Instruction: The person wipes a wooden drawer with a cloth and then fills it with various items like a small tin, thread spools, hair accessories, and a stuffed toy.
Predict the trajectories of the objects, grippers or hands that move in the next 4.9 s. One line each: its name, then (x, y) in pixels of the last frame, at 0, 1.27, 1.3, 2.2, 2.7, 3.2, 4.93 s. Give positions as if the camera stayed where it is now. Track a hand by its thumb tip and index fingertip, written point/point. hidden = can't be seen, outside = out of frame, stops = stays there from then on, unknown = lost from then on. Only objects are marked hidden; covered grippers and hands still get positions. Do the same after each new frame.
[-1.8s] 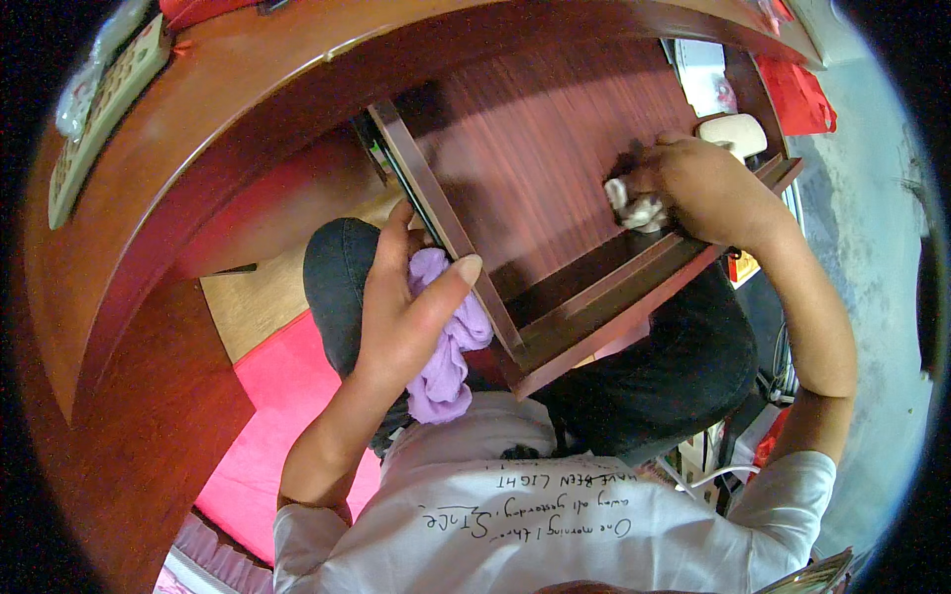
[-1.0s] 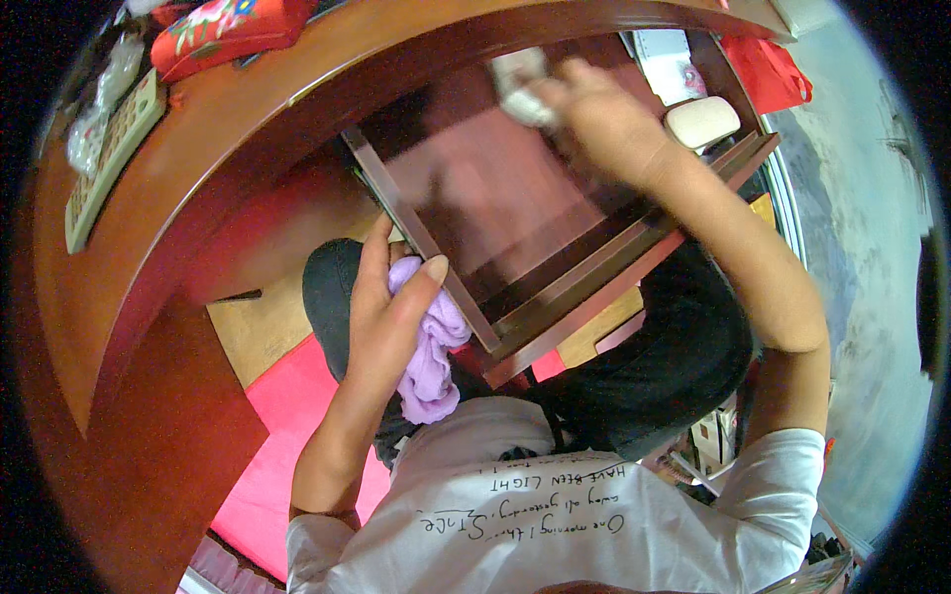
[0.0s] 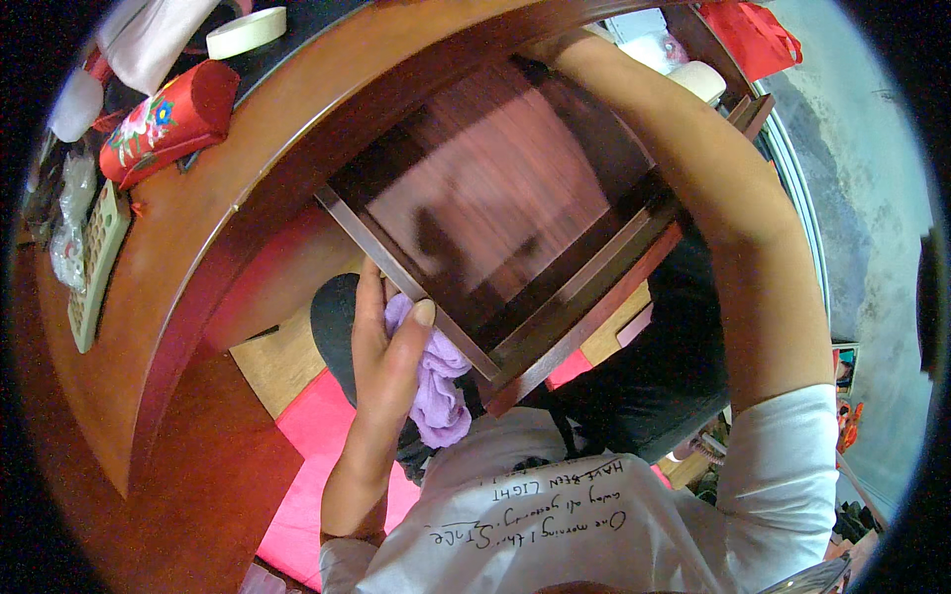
cream wiping cloth: hidden (496, 179) (482, 183) (387, 185) (463, 233) (510, 273) (560, 87)
left hand: (426, 308)/(389, 242) (429, 296)/(388, 248) (428, 300)/(387, 250) (481, 318)/(431, 249) (389, 285)/(429, 260) (439, 297)/(387, 251) (450, 304)/(395, 240)
right hand: (496, 18)/(487, 10) (533, 190)/(481, 161) (525, 190)/(465, 153) (409, 172)/(339, 168) (508, 222)/(410, 189) (543, 267)/(519, 291) (498, 27)/(495, 14)

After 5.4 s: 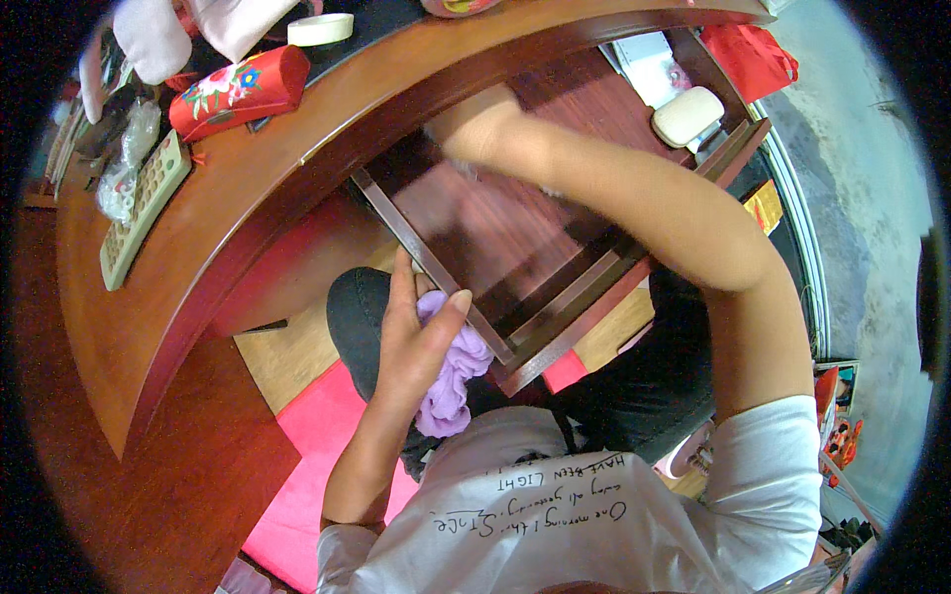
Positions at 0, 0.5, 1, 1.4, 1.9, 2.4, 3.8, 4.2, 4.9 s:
cream wiping cloth: (571, 113) (575, 124) (524, 222) (558, 156) (614, 169) (600, 216) (72, 285) stops
purple cloth: (450, 367) (449, 365) (447, 364) (446, 361) (381, 372) (562, 299) (73, 385) stops
blue hinged tin: hidden hidden hidden hidden outside outside outside hidden (546, 184)
left hand: (462, 294)/(413, 239) (460, 290)/(411, 239) (453, 288)/(407, 237) (454, 283)/(408, 236) (356, 307)/(363, 274) (608, 273)/(575, 114) unknown
right hand: (425, 111)/(417, 94) (561, 103)/(541, 74) (557, 214)/(530, 217) (589, 171)/(559, 157) (642, 140)/(566, 100) (582, 177)/(532, 148) (576, 241)/(527, 184) (636, 202)/(607, 133) (608, 230)/(590, 122)

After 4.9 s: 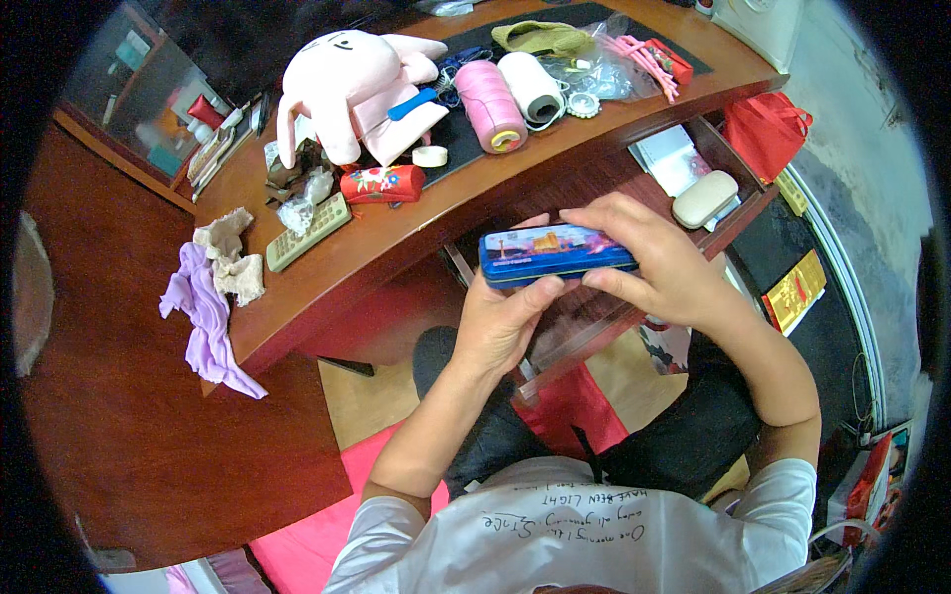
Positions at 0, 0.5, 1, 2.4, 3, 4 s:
blue hinged tin: (556, 252) (550, 265) (577, 282) (574, 289) (470, 318) (461, 329)
left hand: (554, 278)/(538, 219) (569, 296)/(543, 247) (581, 327)/(558, 272) (576, 334)/(555, 278) (457, 366)/(456, 312) (449, 387)/(446, 321)
right hand: (592, 279)/(577, 213) (589, 274)/(574, 230) (611, 243)/(608, 244) (605, 251)/(601, 250) (632, 216)/(636, 216) (429, 109)/(416, 95)

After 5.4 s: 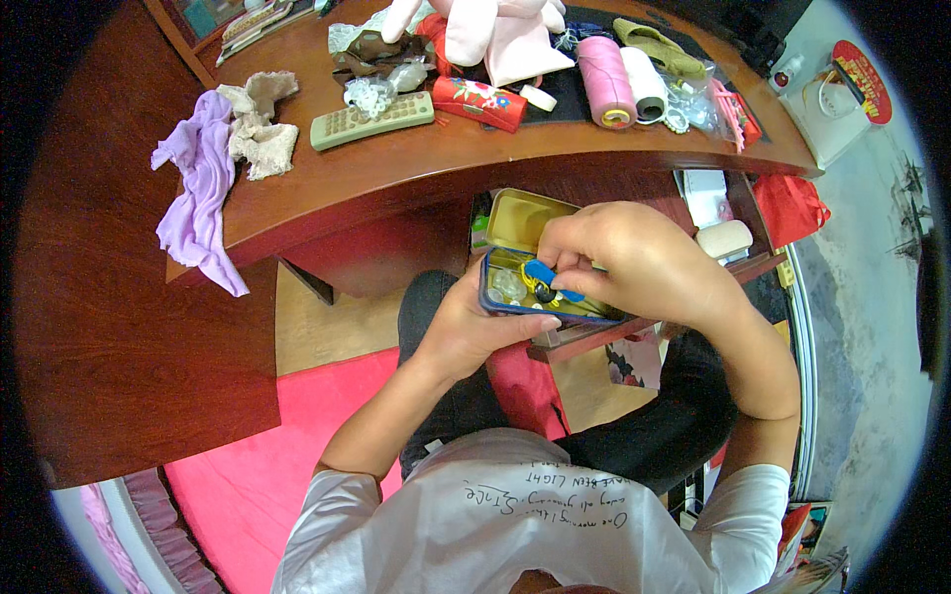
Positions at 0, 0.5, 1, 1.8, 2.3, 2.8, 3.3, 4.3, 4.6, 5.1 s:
blue-handled awl: (548, 281) (532, 281) (533, 271) (541, 275) (600, 225) (571, 248) (546, 278) (585, 290) (600, 293) (622, 258)
right hand: (563, 278)/(563, 260) (553, 292)/(558, 271) (554, 285)/(557, 264) (568, 287)/(564, 268) (604, 241)/(605, 223) (590, 264)/(587, 246) (571, 289)/(573, 271) (613, 280)/(613, 277) (618, 286)/(619, 276) (635, 272)/(631, 253)

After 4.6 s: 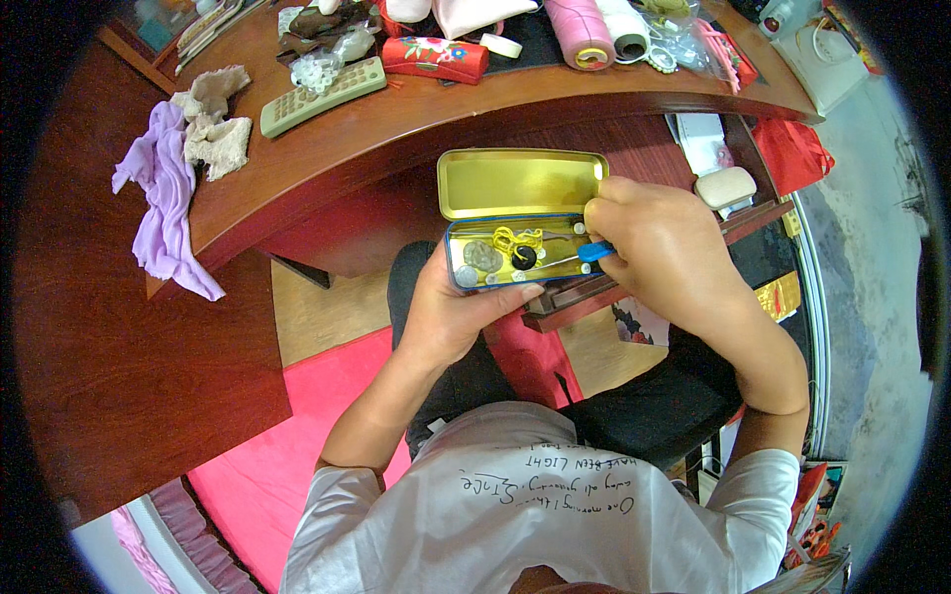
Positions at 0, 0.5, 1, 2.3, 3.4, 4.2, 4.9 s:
blue hinged tin: (524, 230) (528, 229) (532, 223) (563, 230) (687, 209) (722, 149) (722, 138)
blue-handled awl: (593, 252) (615, 211) (691, 225) hidden hidden (688, 235) (688, 235)
right hand: (613, 244)/(612, 232) (630, 226)/(623, 205) (703, 227)/(694, 220) (627, 251)/(621, 207) (740, 185)/(742, 156) (803, 190)/(788, 174) (703, 139)/(701, 109)

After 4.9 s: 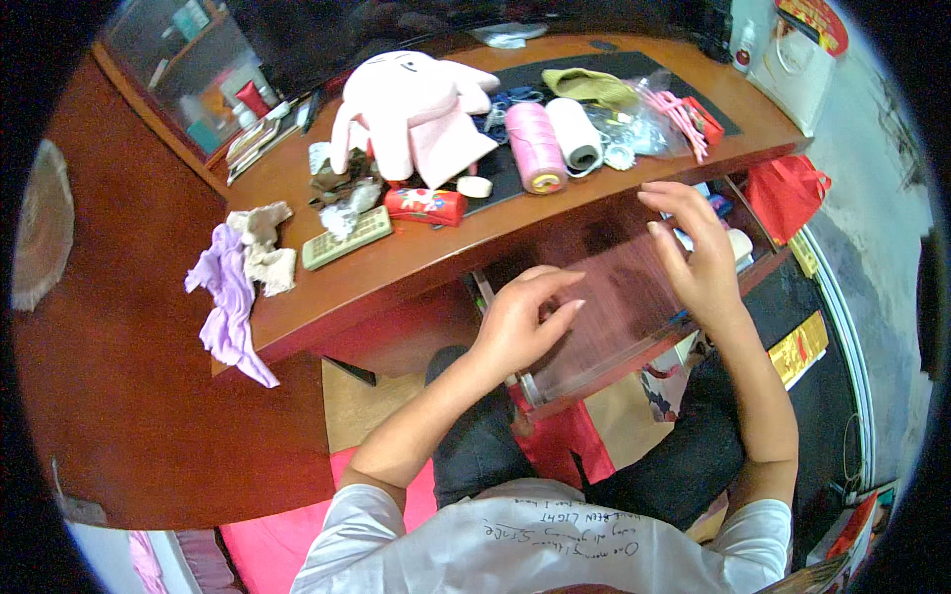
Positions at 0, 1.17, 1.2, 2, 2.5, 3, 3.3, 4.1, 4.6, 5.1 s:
pale pink plush toy: (401, 101) (445, 9) (452, 2) (517, 65) (527, 64) stops
small white round hair accessory: (620, 157) (620, 157) (620, 157) (620, 157) (620, 157) (620, 157) (621, 157) (600, 257) (606, 286) (604, 289)
clear plastic bag with packets: (642, 129) (642, 129) (642, 129) (642, 129) (642, 129) (642, 129) (642, 129) (642, 129) (645, 133) (661, 148)
left hand: (579, 309)/(583, 279) (540, 338)/(543, 322) (538, 339)/(541, 322) (543, 343)/(548, 329) (540, 337)/(544, 325) (543, 337)/(543, 325) (548, 336)/(550, 321) (592, 264)/(599, 252) (595, 290)/(603, 281) (596, 294)/(604, 286)
right hand: (659, 227)/(650, 200) outside outside (529, 50)/(545, 26) (677, 98)/(677, 93) (650, 159)/(652, 144) (626, 171)/(629, 150) (627, 237)/(631, 245) (671, 144)/(680, 133) (686, 155)/(681, 165)

